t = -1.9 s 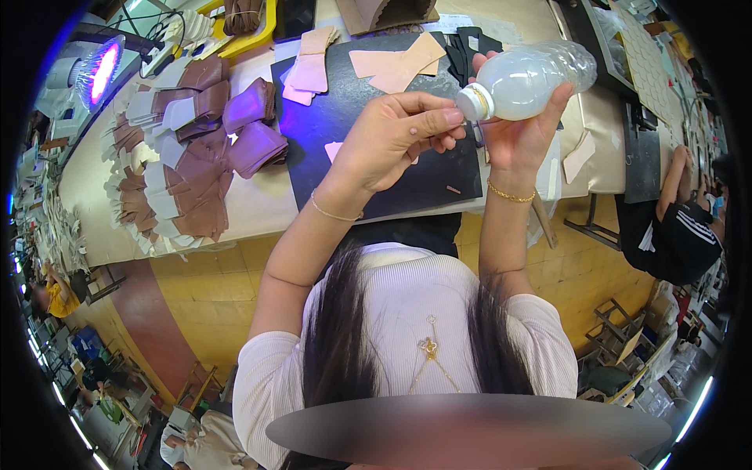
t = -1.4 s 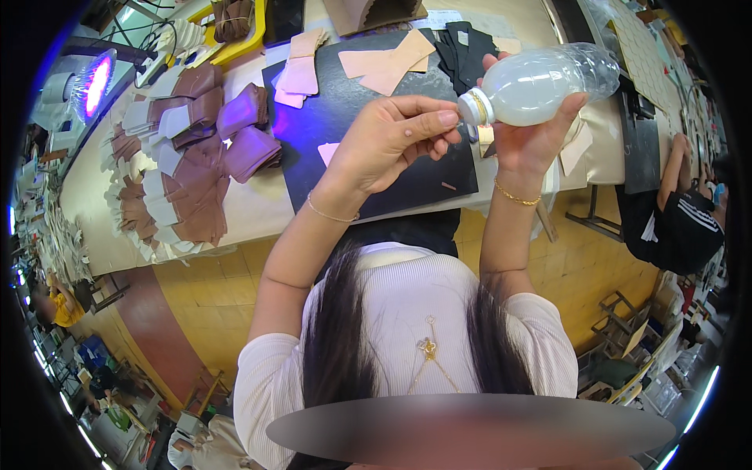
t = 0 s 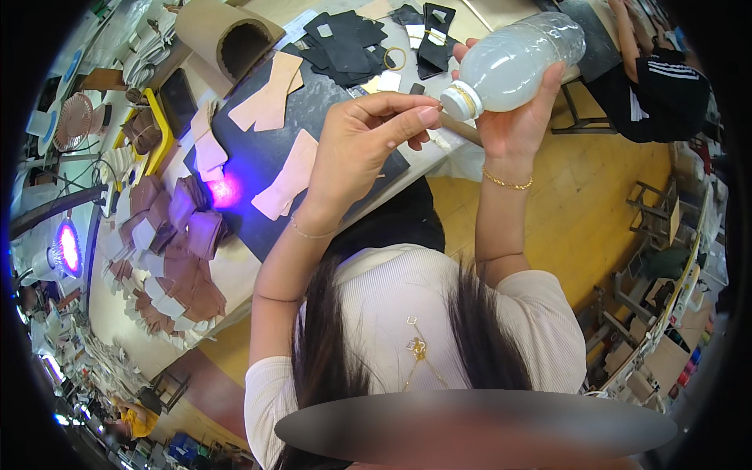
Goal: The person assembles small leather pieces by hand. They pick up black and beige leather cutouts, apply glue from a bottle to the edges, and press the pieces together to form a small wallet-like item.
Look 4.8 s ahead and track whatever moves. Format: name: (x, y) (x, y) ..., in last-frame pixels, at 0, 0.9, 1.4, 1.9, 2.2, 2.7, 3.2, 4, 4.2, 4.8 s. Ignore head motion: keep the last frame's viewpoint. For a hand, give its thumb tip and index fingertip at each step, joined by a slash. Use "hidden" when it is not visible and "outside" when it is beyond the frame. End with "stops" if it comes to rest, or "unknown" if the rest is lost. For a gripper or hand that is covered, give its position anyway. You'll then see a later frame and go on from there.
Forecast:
clear plastic glue bottle: (519, 61) (601, 116) (565, 98) (300, 149) (272, 196) (301, 160) (304, 166) (349, 104) (267, 157) (303, 151)
left hand: (428, 112)/(436, 102) (470, 190)/(473, 182) (471, 213)/(462, 205) (285, 230)/(276, 220) (292, 229)/(281, 219) (295, 223)/(284, 211) stops
right hand: (567, 68)/(490, 32) (636, 141)/(598, 86) (597, 113)/(557, 65) (286, 205)/(279, 160) (275, 217)/(255, 192) (305, 188)/(288, 167) (307, 198)/(290, 177) (330, 146)/(328, 113) (272, 197)/(264, 173) (307, 188)/(294, 159)

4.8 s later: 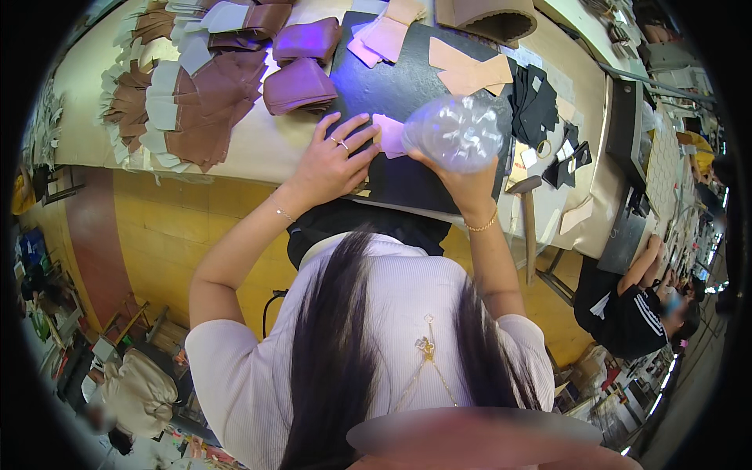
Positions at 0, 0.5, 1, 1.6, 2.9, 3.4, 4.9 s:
clear plastic glue bottle: (454, 133) (554, 180) (451, 150) (446, 75) (452, 100) (551, 111) (451, 141)
beige leather cutout: (392, 134) (392, 134) (392, 134) (392, 134) (392, 134) (419, 135) (401, 86)
left hand: (364, 161)/(376, 147) (366, 160)/(378, 146) (445, 211)/(454, 186) (440, 211)/(452, 181) (442, 213)/(453, 179) (448, 177)/(460, 161) (393, 179)/(397, 155)
right hand: (419, 155)/(441, 129) (507, 179)/(540, 157) (426, 162)/(421, 123) (401, 110)/(423, 69) (403, 123)/(407, 91) (515, 112)/(553, 72) (419, 154)/(432, 129)

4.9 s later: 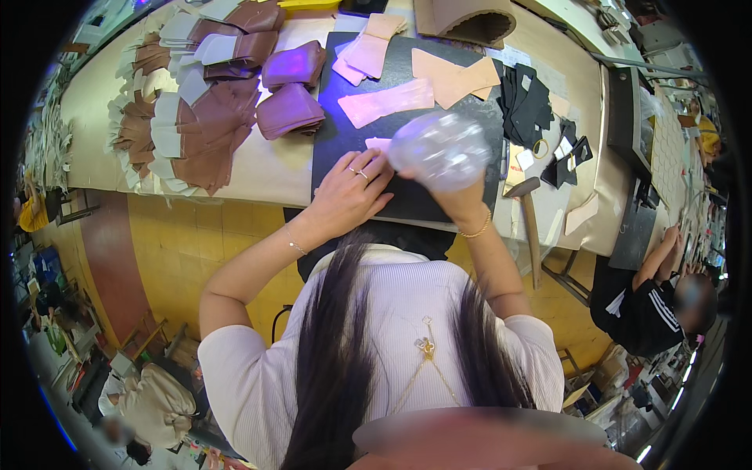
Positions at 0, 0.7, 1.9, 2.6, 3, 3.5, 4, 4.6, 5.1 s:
clear plastic glue bottle: (439, 150) (489, 136) (406, 147) (394, 155) (370, 154) (406, 162) (635, 74) (606, 63) (592, 61)
beige leather cutout: (380, 146) (380, 146) (380, 146) (380, 146) (380, 146) (380, 146) (410, 152) stops
left hand: (388, 193)/(389, 169) (383, 194)/(388, 171) (455, 214)/(461, 181) (461, 210)/(460, 185) (461, 216)/(462, 188) (458, 226)/(459, 191) (435, 174)/(458, 150) (432, 183)/(450, 162) (415, 193)/(415, 164)
right hand: (409, 167)/(419, 141) (464, 144)/(479, 127) (403, 160)/(400, 119) (403, 164)/(384, 133) (400, 189)/(375, 120) (397, 182)/(377, 142) (573, 62)/(591, 60) (564, 59)/(587, 64) (532, 87)/(539, 88)

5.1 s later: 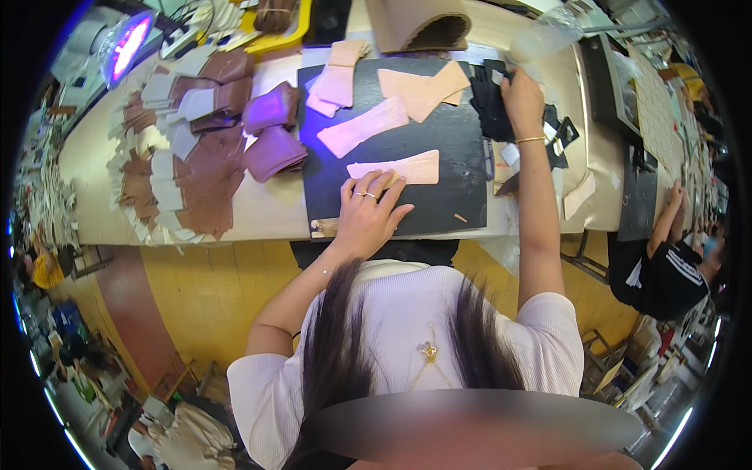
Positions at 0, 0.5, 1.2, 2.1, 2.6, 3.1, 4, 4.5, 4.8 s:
black leather cutout: hidden (549, 111) (508, 192) (482, 181) stops
black leather cutout: hidden hidden (498, 92) (496, 87) (457, 189) (408, 185) (395, 187) (306, 142) (340, 152)
small white sticker: hidden (498, 78) (498, 78) (501, 74) (482, 116) (440, 199) (409, 239) (580, 199) (563, 199)
left hand: (408, 208)/(402, 181) (386, 199)/(387, 180) (406, 177)/(404, 169) (396, 194)/(398, 183) (374, 160)/(415, 160) (364, 171)/(365, 162) (353, 162)/(358, 147) (264, 150)/(258, 144) (289, 153)/(281, 144)
right hand: (505, 79)/(513, 78) (561, 111)/(569, 93) (519, 168)/(519, 152) (507, 67)/(511, 70) (480, 202)/(477, 154) (455, 216)/(454, 203) (409, 233)/(414, 214) (581, 183)/(584, 183) (561, 193)/(563, 191)

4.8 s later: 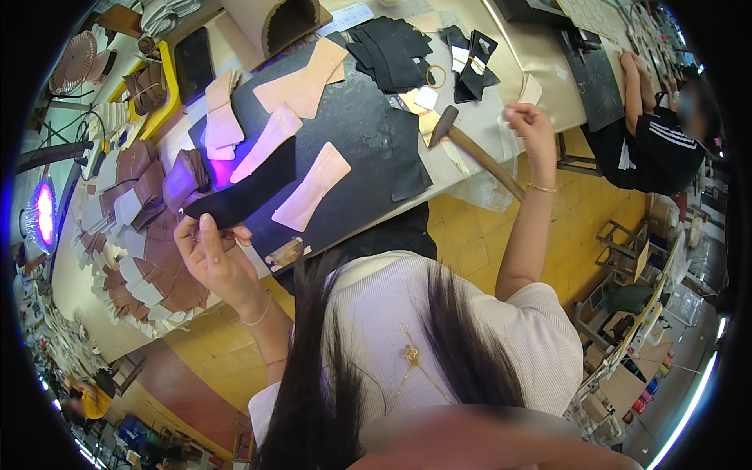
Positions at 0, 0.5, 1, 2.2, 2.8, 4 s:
black leather cutout: (248, 192) (275, 203) (317, 217) (299, 197) (305, 185) (311, 197)
left hand: (202, 221)/(194, 216) (242, 222)/(231, 214) (300, 238)/(301, 242) (294, 216)/(298, 226) (328, 242)/(309, 222) (329, 208)/(300, 170)
right hand: (505, 110)/(507, 107) (479, 97)/(499, 90) (353, 179)/(351, 174) (341, 153)/(354, 154) (320, 256)/(281, 223) (402, 63)/(413, 55)

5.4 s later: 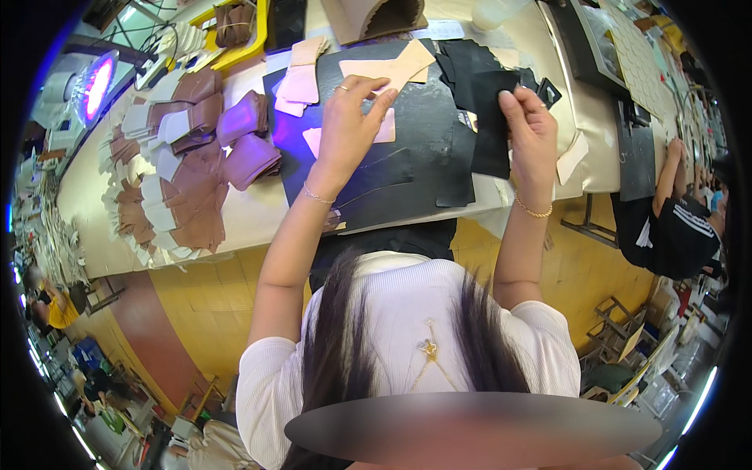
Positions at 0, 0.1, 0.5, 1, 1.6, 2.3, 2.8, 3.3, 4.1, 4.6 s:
beige leather cutout: (404, 67) (403, 70) (401, 70) (376, 101) (379, 98) (373, 95) hidden hidden hidden hidden
black leather cutout: (493, 122) (478, 118) (494, 117) (445, 127) (456, 121) (388, 124) (378, 100) (376, 101) (384, 100) (385, 96)
left hand: (391, 98)/(380, 81) (385, 92)/(369, 76) (373, 94)/(364, 81) (347, 100)/(356, 78) (346, 99)/(338, 94) (338, 121)/(339, 129) (340, 101)/(336, 115) (338, 103)/(334, 116) (349, 119)/(347, 96) (359, 103)/(351, 92)
right hand: (501, 94)/(497, 92) (488, 97)/(484, 92) (501, 105)/(501, 92) (448, 111)/(447, 104) (463, 107)/(461, 101) (429, 118)/(440, 129) (416, 94)/(424, 107) (415, 95)/(422, 109) (361, 139)/(360, 94) (472, 143)/(473, 125)

